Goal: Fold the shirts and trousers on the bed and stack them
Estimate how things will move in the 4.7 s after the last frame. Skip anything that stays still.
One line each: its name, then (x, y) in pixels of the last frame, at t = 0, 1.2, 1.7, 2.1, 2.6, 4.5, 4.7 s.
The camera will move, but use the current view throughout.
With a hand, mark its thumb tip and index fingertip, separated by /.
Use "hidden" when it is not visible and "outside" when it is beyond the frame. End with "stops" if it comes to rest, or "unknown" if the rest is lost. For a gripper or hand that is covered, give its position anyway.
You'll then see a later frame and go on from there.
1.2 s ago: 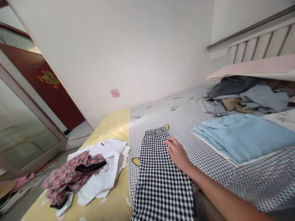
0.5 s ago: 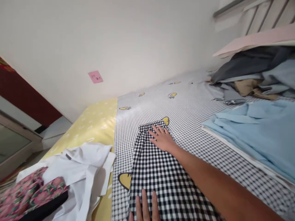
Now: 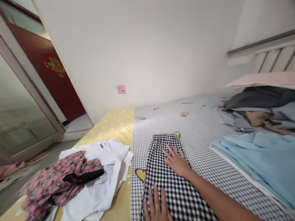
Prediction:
black and white checkered trousers: (173, 193) (173, 193) (173, 193) (173, 193) outside outside (167, 213)
right hand: (163, 158)/(162, 149) (149, 156)/(147, 146) (190, 173)/(188, 164) (173, 199)/(168, 182) (175, 198)/(169, 181) unknown

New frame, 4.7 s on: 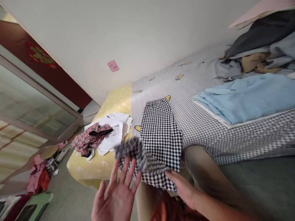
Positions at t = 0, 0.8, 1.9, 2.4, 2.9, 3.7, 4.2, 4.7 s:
black and white checkered trousers: (158, 147) (164, 143) (162, 144) (158, 145) (157, 144) (159, 145) stops
left hand: (104, 180)/(118, 163) (137, 174)/(135, 173) (139, 173)/(138, 172) (139, 171)/(137, 174) unknown
right hand: (164, 172)/(158, 173) (169, 173)/(166, 169) (170, 178)/(166, 172) (170, 179)/(167, 173) (174, 161)/(172, 152) (171, 173)/(166, 165) (171, 177)/(167, 171) (183, 166)/(182, 171)

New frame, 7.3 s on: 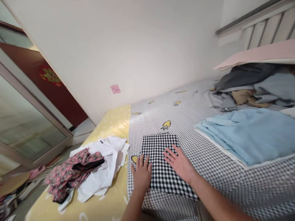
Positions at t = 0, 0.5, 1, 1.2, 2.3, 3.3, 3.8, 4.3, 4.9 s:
left hand: (149, 161)/(148, 155) (148, 165)/(145, 156) (148, 166)/(146, 156) (148, 166)/(146, 156) (149, 166)/(145, 156) (149, 164)/(144, 155) (131, 160)/(133, 155) (163, 153)/(159, 146) (157, 141)/(152, 136)
right hand: (179, 146)/(172, 143) (158, 157)/(154, 151) (160, 135)/(160, 131) (163, 134)/(165, 130) (142, 142)/(142, 138) (162, 162)/(156, 150) (171, 181)/(165, 165) (173, 182)/(165, 167) (174, 181)/(165, 166)

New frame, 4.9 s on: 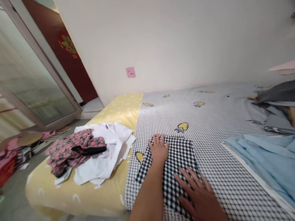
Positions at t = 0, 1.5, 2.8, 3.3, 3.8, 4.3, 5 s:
black and white checkered trousers: (171, 171) (171, 171) (231, 197) (168, 174) (166, 172) (182, 172) (179, 174)
left hand: (169, 142)/(163, 134) (164, 196)/(168, 176) (185, 190)/(190, 183) (146, 183)/(146, 176) (150, 180)/(143, 168) (151, 174)/(146, 166) (161, 162)/(160, 148)
right hand: (180, 194)/(174, 175) (249, 189)/(231, 177) (216, 178)/(217, 159) (214, 168)/(206, 160) (190, 159)/(189, 149) (222, 164)/(218, 156) (185, 170)/(181, 157)

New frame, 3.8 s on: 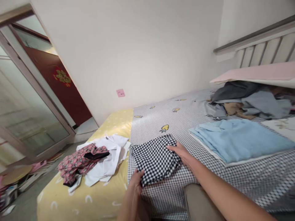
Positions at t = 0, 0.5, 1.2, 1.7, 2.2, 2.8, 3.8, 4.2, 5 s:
black and white checkered trousers: (155, 160) (166, 158) (165, 159) (163, 159) stops
left hand: (145, 168)/(140, 163) (146, 165)/(142, 162) (151, 153)/(150, 145) (155, 148)/(150, 143) (153, 151)/(148, 145) (148, 170)/(145, 162) (146, 178)/(146, 169) (147, 174)/(147, 169) (150, 178)/(147, 169)
right hand: (168, 146)/(168, 141) (188, 145)/(187, 142) (169, 157)/(166, 150) (169, 158)/(166, 150) (167, 156)/(166, 149) stops

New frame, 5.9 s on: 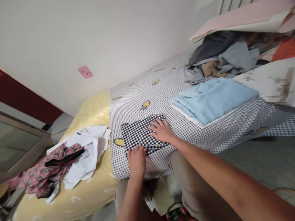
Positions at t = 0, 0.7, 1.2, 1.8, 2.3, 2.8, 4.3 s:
left hand: (144, 149)/(145, 151) (144, 144)/(142, 144) (145, 146)/(142, 146) (145, 146)/(142, 146) (145, 146)/(143, 147) (145, 146)/(143, 147) (142, 143)/(143, 145)

